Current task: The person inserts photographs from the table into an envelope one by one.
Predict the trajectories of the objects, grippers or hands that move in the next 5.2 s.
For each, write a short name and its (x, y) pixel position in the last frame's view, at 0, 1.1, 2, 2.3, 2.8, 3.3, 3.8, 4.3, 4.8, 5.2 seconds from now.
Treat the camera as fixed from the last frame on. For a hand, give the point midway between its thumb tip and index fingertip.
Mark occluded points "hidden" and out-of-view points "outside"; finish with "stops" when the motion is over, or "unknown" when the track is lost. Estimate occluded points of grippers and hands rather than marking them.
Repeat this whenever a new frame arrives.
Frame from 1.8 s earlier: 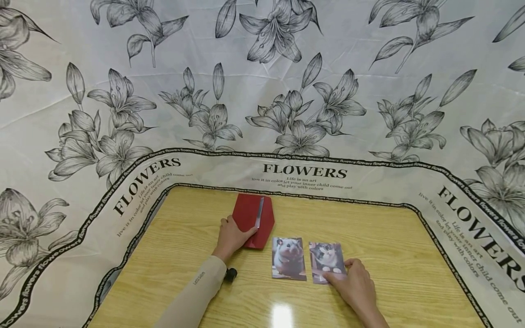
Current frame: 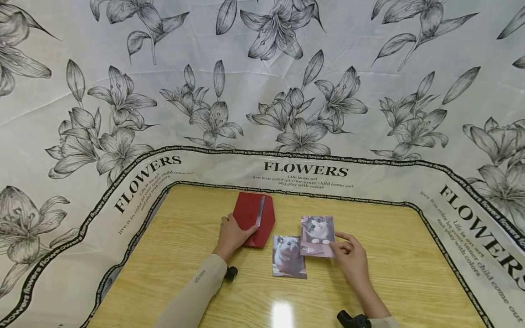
cat photograph: (317, 236) (292, 219) (277, 211) (275, 210) (271, 210) (268, 210) (265, 210) stops
right hand: (339, 237) (312, 220) (297, 211) (295, 211) (290, 211) (285, 212) (280, 212) (276, 213) stops

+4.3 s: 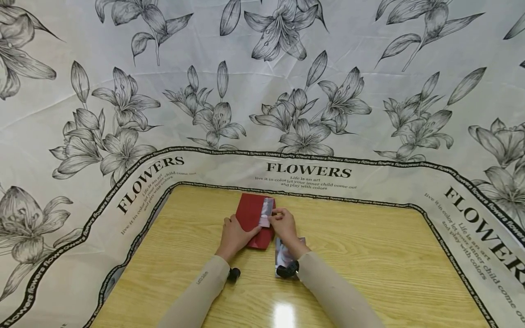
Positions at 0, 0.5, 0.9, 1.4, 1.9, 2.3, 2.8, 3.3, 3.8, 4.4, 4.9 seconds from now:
right hand: (279, 214) (276, 214) (275, 214) (273, 213) (272, 213) (283, 218) (298, 229) (309, 248) (311, 257) (310, 263) (309, 263)

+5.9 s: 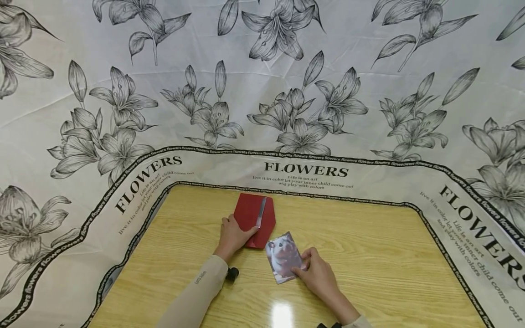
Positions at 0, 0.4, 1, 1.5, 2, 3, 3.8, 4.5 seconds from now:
hamster photograph: (285, 257) (285, 256) (291, 242) (293, 225) (284, 218) (273, 212) (269, 212) (266, 212)
right hand: (305, 262) (306, 259) (313, 245) (314, 229) (305, 222) (294, 216) (286, 216) (279, 217)

